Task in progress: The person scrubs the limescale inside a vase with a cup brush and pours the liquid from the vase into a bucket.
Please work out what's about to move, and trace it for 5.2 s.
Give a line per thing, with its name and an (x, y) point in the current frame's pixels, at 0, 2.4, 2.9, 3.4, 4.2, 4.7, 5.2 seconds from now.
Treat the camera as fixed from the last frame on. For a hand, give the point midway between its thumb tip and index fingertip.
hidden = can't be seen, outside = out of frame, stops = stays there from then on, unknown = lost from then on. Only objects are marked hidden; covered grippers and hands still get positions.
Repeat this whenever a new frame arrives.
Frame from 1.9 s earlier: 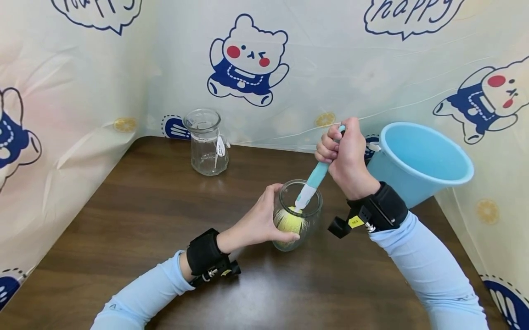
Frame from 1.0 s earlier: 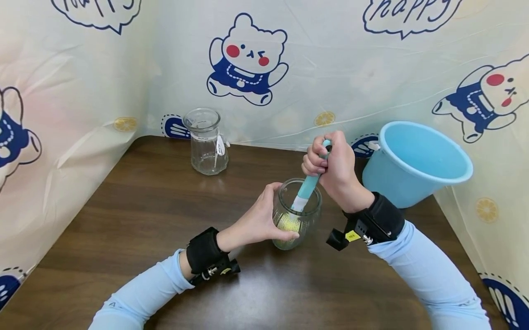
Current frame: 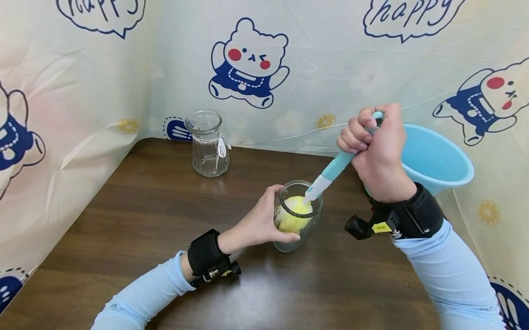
cup brush with yellow sponge and teal handle: (325, 180) hidden hidden (378, 159) (377, 193) (384, 214) (390, 228)

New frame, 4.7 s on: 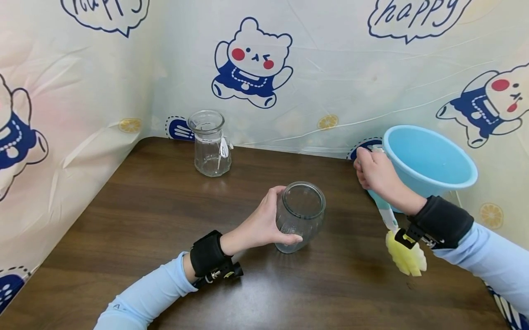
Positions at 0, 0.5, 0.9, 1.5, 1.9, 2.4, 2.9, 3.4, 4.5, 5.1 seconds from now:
cup brush with yellow sponge and teal handle: (388, 215) (394, 229) (392, 232) (390, 236) (389, 239) (384, 239) (382, 240) (383, 240) (400, 243) (400, 243)
right hand: (356, 160) (355, 177) (355, 182) (345, 182) (344, 187) (342, 192) (341, 199) (341, 201) (322, 199) (303, 221)

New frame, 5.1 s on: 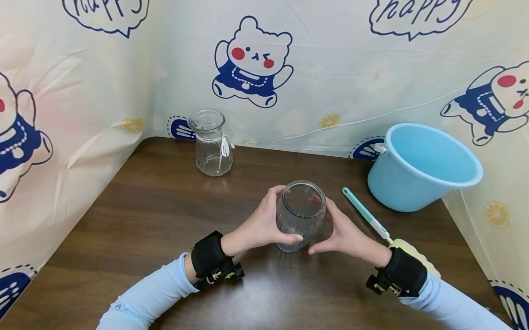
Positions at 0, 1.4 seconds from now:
tall ribbed glass vase: (300, 217) (339, 196)
left hand: (286, 213) (326, 189)
right hand: (304, 220) (338, 202)

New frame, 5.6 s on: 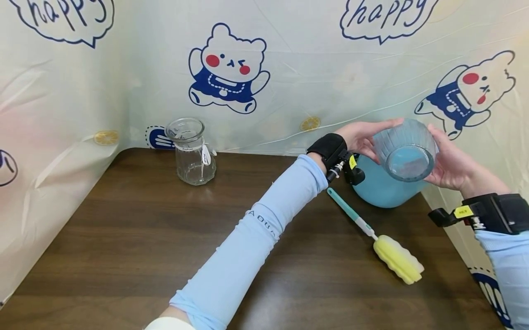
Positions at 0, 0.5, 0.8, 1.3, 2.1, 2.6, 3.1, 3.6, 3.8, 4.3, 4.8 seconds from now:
tall ribbed glass vase: (404, 149) (407, 148) (409, 143) (408, 149) (415, 133) (401, 134) (360, 146) (315, 160) (297, 164) (259, 164) (214, 163)
left hand: (385, 129) (386, 128) (385, 124) (385, 127) (387, 110) (372, 116) (333, 134) (292, 154) (277, 159) (235, 162) (191, 163)

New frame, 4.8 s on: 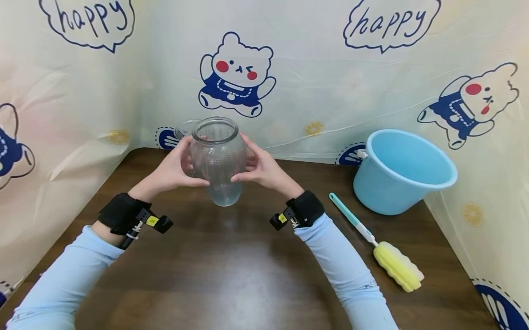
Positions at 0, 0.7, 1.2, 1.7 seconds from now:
tall ribbed glass vase: (219, 161) (167, 161) (155, 161) (152, 163)
left hand: (198, 160) (145, 162) (133, 161) (132, 162)
right hand: (226, 154) (177, 151) (163, 153) (161, 155)

